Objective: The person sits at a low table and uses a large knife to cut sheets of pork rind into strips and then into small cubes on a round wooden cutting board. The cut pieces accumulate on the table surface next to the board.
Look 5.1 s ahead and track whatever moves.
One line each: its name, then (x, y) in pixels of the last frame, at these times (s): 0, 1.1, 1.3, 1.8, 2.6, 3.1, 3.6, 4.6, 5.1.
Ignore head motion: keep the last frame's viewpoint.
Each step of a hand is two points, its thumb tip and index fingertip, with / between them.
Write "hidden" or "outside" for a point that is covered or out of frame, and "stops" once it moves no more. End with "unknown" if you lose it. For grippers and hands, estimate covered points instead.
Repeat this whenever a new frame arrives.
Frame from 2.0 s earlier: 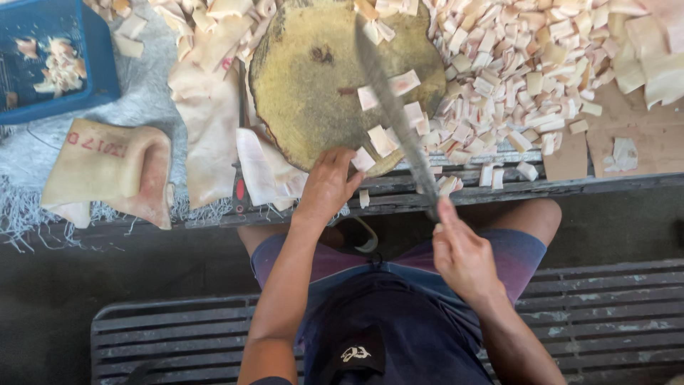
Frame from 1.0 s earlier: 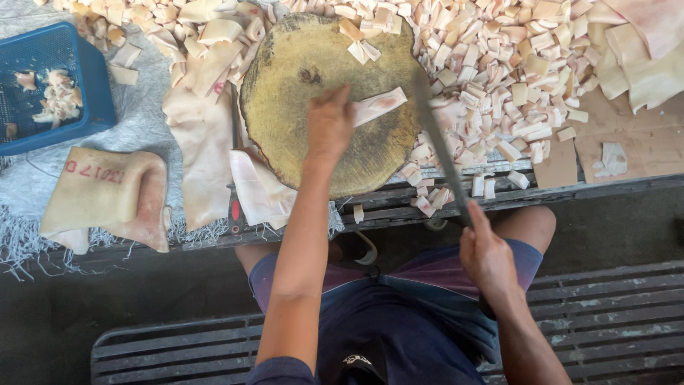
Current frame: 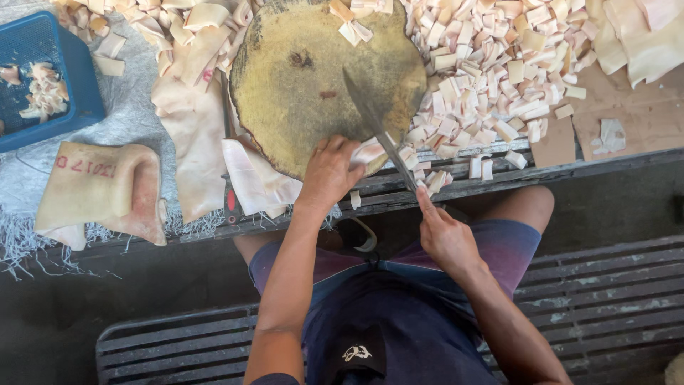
large machete-like knife: (392, 153) (373, 156) (384, 151) (372, 168) (447, 116) (382, 157) (371, 156) (389, 152) (377, 138)
short pork rind strip: (367, 153) (359, 160) (353, 160) (350, 165) hidden hidden hidden hidden hidden
large pale pork rind sheet: (254, 180) (254, 180) (254, 180) (254, 180) (229, 187) (276, 184) (254, 183) (342, 133) (339, 135)
left hand: (362, 168)/(357, 146) (349, 180)/(346, 166) (348, 179)/(347, 165) (341, 178)/(340, 168) (285, 186)/(255, 171) (268, 177)/(263, 153) (237, 172)/(235, 165) (307, 190)/(305, 180) (313, 188)/(309, 183)
right hand: (428, 221)/(425, 185) (415, 230)/(410, 197) (421, 224)/(420, 190) (412, 236)/(411, 199) (452, 190)/(467, 158) (401, 193)/(399, 168) (385, 196)/(378, 179) (414, 216)/(419, 179) (417, 217)/(420, 180)

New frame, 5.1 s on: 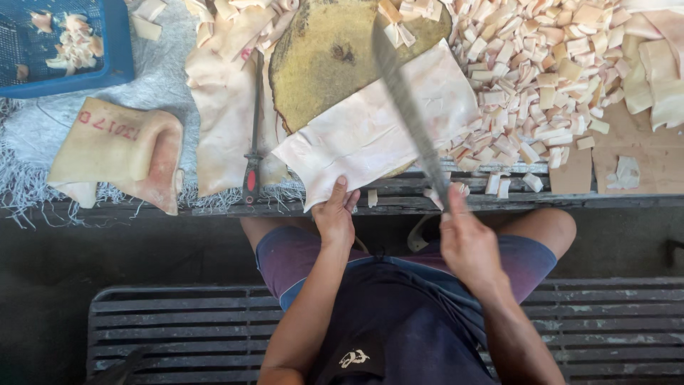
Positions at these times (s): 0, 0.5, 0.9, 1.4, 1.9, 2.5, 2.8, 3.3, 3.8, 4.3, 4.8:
large machete-like knife: (419, 137) (412, 166) (389, 152) (534, 107) (453, 145) (494, 157) (483, 159) (419, 159) (414, 159) (507, 137) (425, 158)
large pale pork rind sheet: (376, 128) (377, 123) (380, 131) (379, 132) (420, 119) (441, 111) (402, 124) (372, 131) (364, 136) (367, 132) (357, 142)
pork rind offcut with pointed corners: hidden hidden hidden hidden (268, 154) (265, 140) stops
left hand: (342, 179)/(336, 173) (324, 177)/(321, 169) (330, 194)/(325, 185) (332, 194)/(328, 186) (268, 146)/(266, 142) (407, 131)/(384, 118) (364, 104)/(351, 103) (351, 148)/(337, 133) (347, 162)/(329, 142) (347, 160)/(331, 143) (342, 168)/(325, 152)
right hand: (446, 221)/(458, 185) (445, 241)/(446, 205) (418, 220)/(420, 186) (448, 204)/(464, 191) (457, 220)/(471, 184) (485, 220)/(505, 191) (480, 221)/(495, 187) (448, 232)/(452, 198) (438, 227)/(441, 195) (468, 227)/(480, 201) (449, 232)/(456, 195)

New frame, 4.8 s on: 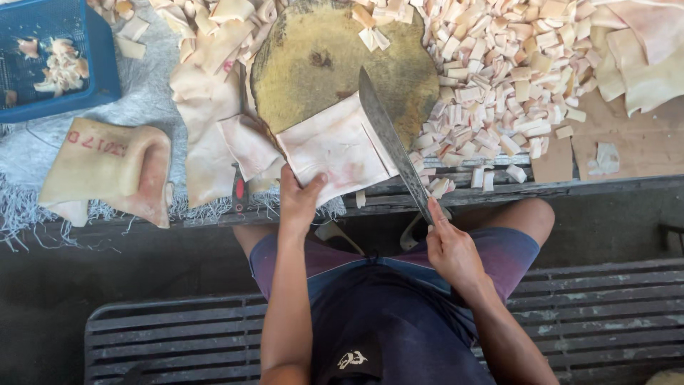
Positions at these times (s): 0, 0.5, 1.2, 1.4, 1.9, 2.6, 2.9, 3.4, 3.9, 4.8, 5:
large machete-like knife: (402, 160) (378, 125) (373, 166) (377, 164) (383, 174) (371, 176) (359, 159) (360, 155) (395, 146) (445, 145) (444, 143)
large pale pork rind sheet: (333, 148) (329, 130) (320, 154) (317, 148) (313, 146) (306, 162) (314, 177) (319, 174) (323, 164) (340, 152) (340, 152)
long pork rind strip: hidden hidden hidden hidden hidden hidden hidden hidden (369, 143) (397, 146) (377, 102)
left hand: (323, 174)/(306, 159) (308, 144)/(294, 134) (335, 180)/(328, 174) (326, 172)/(319, 166) (320, 175)/(313, 168) (313, 192)/(305, 180) (322, 209)/(314, 197) (327, 207)/(322, 196) (334, 196)/(329, 185) (383, 132)/(389, 118) (360, 105)/(354, 101)
right hand: (430, 231)/(433, 194) (408, 190)/(406, 157) (411, 229)/(405, 196) (417, 228)/(411, 194) (426, 237)/(420, 205) (408, 234)/(405, 202) (395, 222)/(392, 189) (398, 219)/(402, 189) (417, 211)/(424, 177) (449, 206)/(462, 174) (448, 209)/(461, 178)

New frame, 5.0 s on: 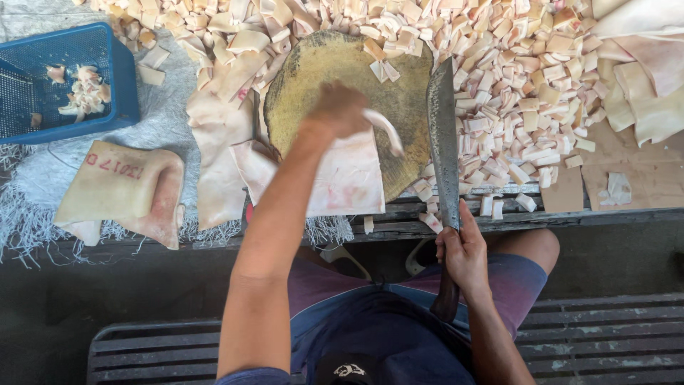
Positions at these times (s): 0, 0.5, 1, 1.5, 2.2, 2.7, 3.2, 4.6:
large machete-like knife: (446, 166) (427, 172) (400, 172) (426, 146) (401, 174) (485, 134) (405, 177) (453, 167)
large pale pork rind sheet: (344, 174) (340, 169) (343, 170) (395, 128) (352, 145) (353, 149) (349, 169) (347, 175)
long pork rind strip: (379, 125) (309, 91) stops
left hand: (363, 127)/(357, 122) (328, 178)/(291, 159) (349, 209)/(308, 194) (385, 113)/(372, 104) (356, 181)/(342, 177) (354, 187)/(340, 182) (351, 203)/(339, 197) (375, 176)/(397, 146)
right hand: (449, 231)/(463, 201) (436, 233)/(443, 201) (423, 235)/(429, 202) (440, 214)/(448, 180) (430, 241)/(429, 207) (452, 244)/(468, 219) (434, 247)/(435, 212) (457, 234)/(469, 199)

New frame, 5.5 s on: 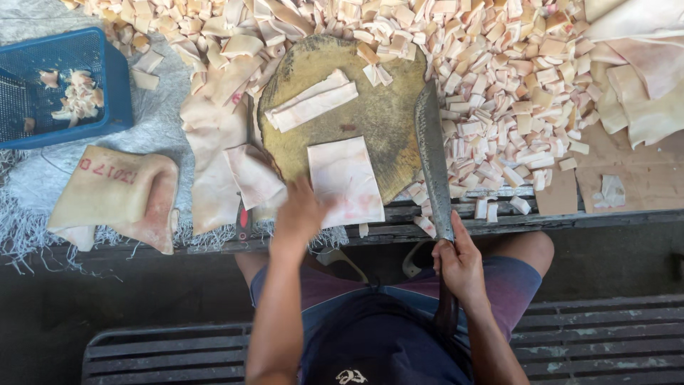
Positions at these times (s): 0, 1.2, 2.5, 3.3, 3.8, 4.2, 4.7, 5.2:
large machete-like knife: (436, 182) (411, 179) (396, 183) (401, 180) (396, 198) (387, 165) (454, 185) (456, 185)
large pale pork rind sheet: (345, 182) (358, 145) (361, 169) (355, 179) (332, 172) (341, 186) (357, 148) (350, 173)
long pork rind strip: hidden hidden hidden (403, 180) (403, 180) (403, 180) (403, 180) (407, 148)
left hand: (333, 199)/(300, 173) (359, 180)/(346, 160) (361, 204)/(351, 176) (345, 208)/(328, 182) (310, 178)/(302, 156) (324, 187)/(316, 154) (363, 186)/(369, 163) (378, 139)/(375, 133)
right hand: (445, 242)/(455, 208) (433, 248)/(437, 214) (425, 245)/(423, 212) (431, 247)/(430, 207) (423, 267)/(425, 227) (408, 215)/(406, 178) (462, 238)/(472, 205) (462, 242)/(471, 207)

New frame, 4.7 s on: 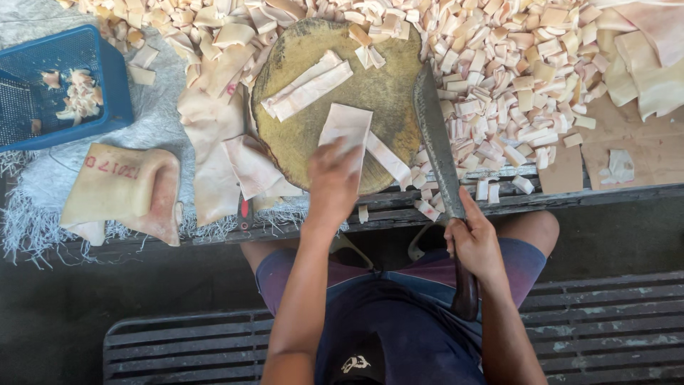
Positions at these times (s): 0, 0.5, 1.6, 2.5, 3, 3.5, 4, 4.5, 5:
large machete-like knife: (444, 169) (446, 168) (386, 169) (408, 168) (380, 171) (375, 159) (438, 145) (470, 168) (442, 174)
large pale pork rind sheet: (344, 139) (340, 165) (352, 142) (352, 146) (349, 168) (352, 169) (355, 179) (355, 179) (347, 171)
long pork rind strip: (387, 157) (389, 134) (298, 86) stops
long pork rind strip: hidden hidden hidden (390, 159) (390, 159) (390, 159) (386, 159) (348, 104) (283, 90)
left hand: (352, 176)/(356, 153) (365, 128)/(362, 123) (358, 174)/(338, 156) (346, 169)/(330, 153) (363, 197)/(347, 179) (363, 196)/(350, 179) (356, 151)/(377, 125) (335, 107)/(327, 89) (344, 208)/(348, 176)
right hand: (454, 221)/(462, 187) (455, 226)/(463, 189) (422, 238)/(419, 205) (446, 232)/(442, 197) (416, 233)/(410, 199) (413, 230)/(408, 197) (450, 223)/(461, 188) (472, 230)/(486, 195) (453, 234)/(463, 202)

